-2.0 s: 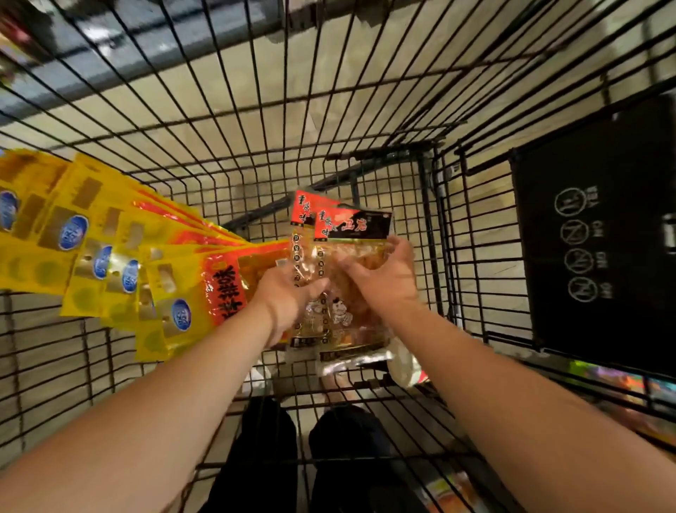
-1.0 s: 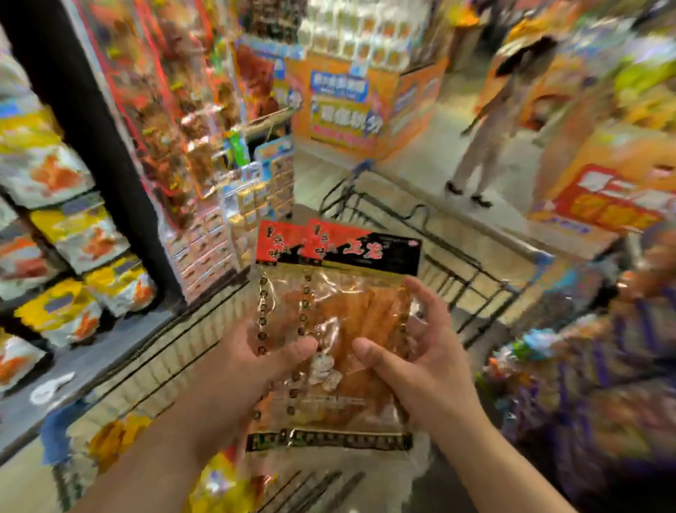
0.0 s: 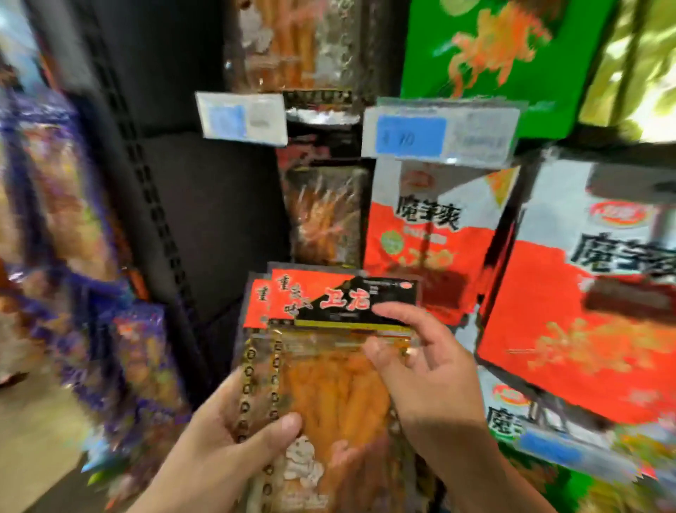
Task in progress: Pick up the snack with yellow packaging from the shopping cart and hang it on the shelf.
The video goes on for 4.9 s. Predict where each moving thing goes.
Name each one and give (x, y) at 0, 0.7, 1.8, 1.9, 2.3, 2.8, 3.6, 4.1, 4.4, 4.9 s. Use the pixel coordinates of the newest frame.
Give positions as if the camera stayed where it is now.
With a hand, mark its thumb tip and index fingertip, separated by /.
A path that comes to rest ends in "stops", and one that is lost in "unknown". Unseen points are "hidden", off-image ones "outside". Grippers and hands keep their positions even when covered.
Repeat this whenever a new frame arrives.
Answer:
clear spicy strip packet with red and black top: (340, 397) (224, 273) (191, 237) (197, 234) (204, 235) (259, 216) (139, 177) (139, 177) hidden hidden
clear spicy strip packet with red and black top: (257, 386) (166, 288) (150, 317) (146, 317) (132, 322) (118, 323) (165, 323) (223, 289) (238, 267) (251, 244)
left hand: (294, 442)/(301, 378) (163, 267)/(188, 253) (181, 274)/(187, 269) (181, 276)/(182, 271) (169, 282)/(169, 275) (147, 298)/(153, 291) (186, 291)/(210, 287) (215, 223)/(185, 208) (219, 205)/(216, 172) (216, 174)/(207, 142)
right hand: (362, 345)/(370, 314) (321, 239)/(319, 196) (239, 189)/(264, 146) (241, 183)/(266, 143) (243, 182)/(276, 142) (287, 185)/(316, 148) (246, 267)/(242, 258) (294, 219)/(279, 191) (291, 207)/(278, 175) (289, 177)/(289, 134)

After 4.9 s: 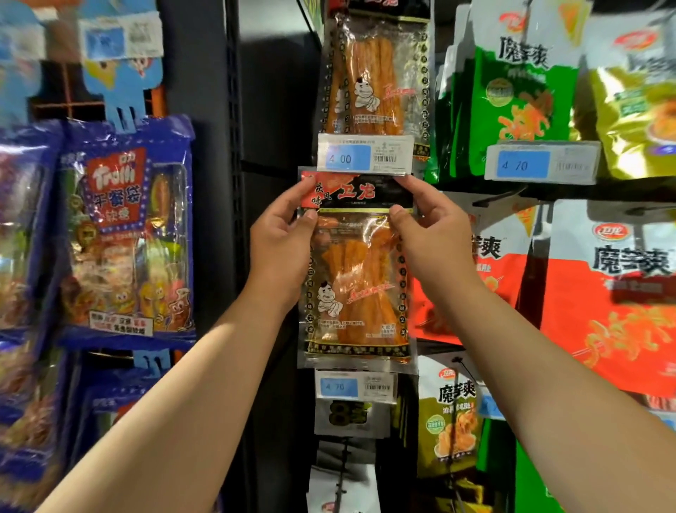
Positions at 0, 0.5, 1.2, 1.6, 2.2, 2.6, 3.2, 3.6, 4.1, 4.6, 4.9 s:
clear spicy strip packet with red and black top: (357, 270) (356, 270) (354, 250) (366, 237) hidden hidden hidden hidden hidden hidden hidden
left hand: (311, 209)/(315, 177) (310, 212)/(317, 182) (337, 251)/(324, 216) (433, 323)/(445, 291) unknown
right hand: (394, 207)/(397, 171) (392, 214)/(392, 180) (383, 231)/(396, 207) (505, 321)/(502, 293) unknown

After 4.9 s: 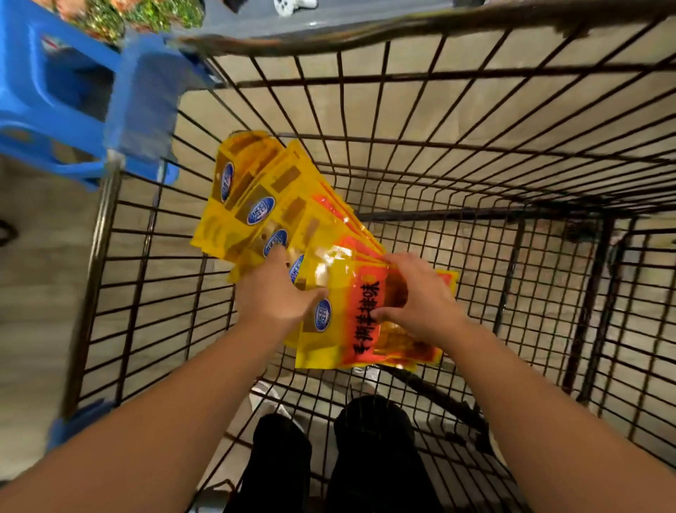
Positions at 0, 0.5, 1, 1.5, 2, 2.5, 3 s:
yellow and red snack packet: (368, 315) (366, 312) (412, 332) (314, 385) hidden hidden hidden
left hand: (330, 288)/(289, 266) (337, 304)/(327, 285) (378, 387)/(375, 392) unknown
right hand: (368, 313)/(383, 250) (369, 310)/(395, 261) (408, 373)/(414, 341) outside/(371, 504) unknown

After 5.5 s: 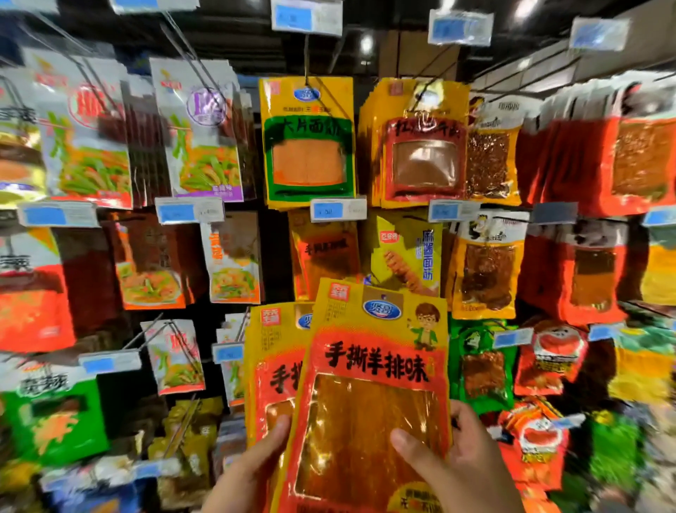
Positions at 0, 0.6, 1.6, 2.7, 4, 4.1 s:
yellow and red snack packet: (368, 407) outside (303, 288) (310, 285) (323, 271) (321, 272)
yellow and red snack packet: (275, 391) (280, 450) (215, 370) (208, 367) (226, 339) (226, 338)
left hand: outside/(306, 512) (307, 459)/(306, 444) (203, 380)/(213, 359) (198, 382)/(205, 358) (219, 359)/(221, 339) (219, 356)/(222, 339)
right hand: (393, 453)/(412, 414) (428, 483)/(437, 421) (351, 320)/(362, 295) (345, 303)/(353, 282) (347, 296)/(356, 274) (346, 295)/(355, 274)

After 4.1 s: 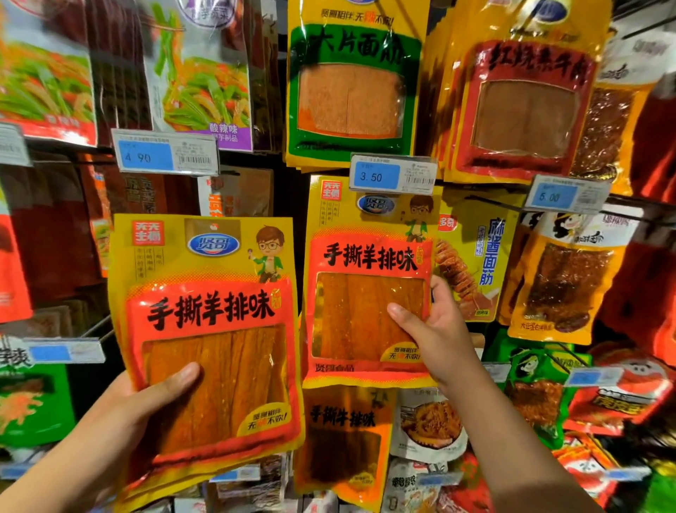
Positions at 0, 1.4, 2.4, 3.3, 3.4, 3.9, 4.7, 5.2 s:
yellow and red snack packet: (370, 283) (323, 202) (323, 202) hidden hidden hidden hidden hidden
yellow and red snack packet: (209, 349) (243, 316) (325, 341) (368, 270) (369, 269) (362, 255) (342, 210) (342, 210)
yellow and red snack packet: hidden hidden (212, 362) (214, 342) (217, 341) (244, 339) (285, 335) (361, 338)
left hand: (191, 383)/(205, 344) (221, 356)/(230, 339) (216, 391)/(229, 356) (217, 350)/(227, 327) (221, 348)/(231, 325) unknown
right hand: (388, 304)/(403, 274) (364, 266)/(363, 273) (375, 359)/(389, 328) (388, 298)/(401, 271) (386, 296)/(401, 270) (371, 263)/(378, 267) (367, 274)/(359, 274) (399, 292)/(394, 276)

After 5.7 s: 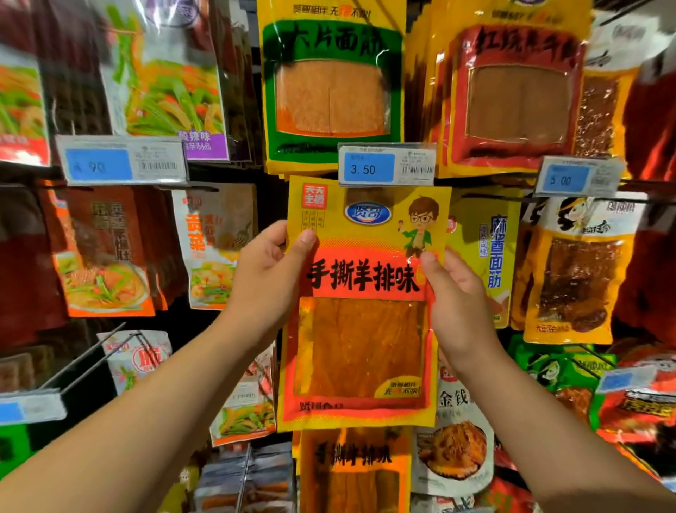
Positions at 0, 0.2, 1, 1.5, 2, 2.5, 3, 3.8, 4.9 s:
yellow and red snack packet: (362, 305) (363, 301) (369, 288) (350, 267) (344, 263) (343, 255) (351, 261) hidden hidden
left hand: (308, 231)/(323, 231) (309, 230)/(326, 231) (310, 222)/(328, 225) (310, 219)/(322, 232) (304, 258)/(299, 274) (306, 262)/(302, 284) (310, 268)/(314, 285) unknown
right hand: (424, 257)/(423, 239) (423, 250)/(419, 236) (420, 228)/(400, 233) (391, 228)/(386, 233) (377, 254)/(387, 256) (376, 250)/(388, 257) (383, 261)/(391, 266) outside unknown

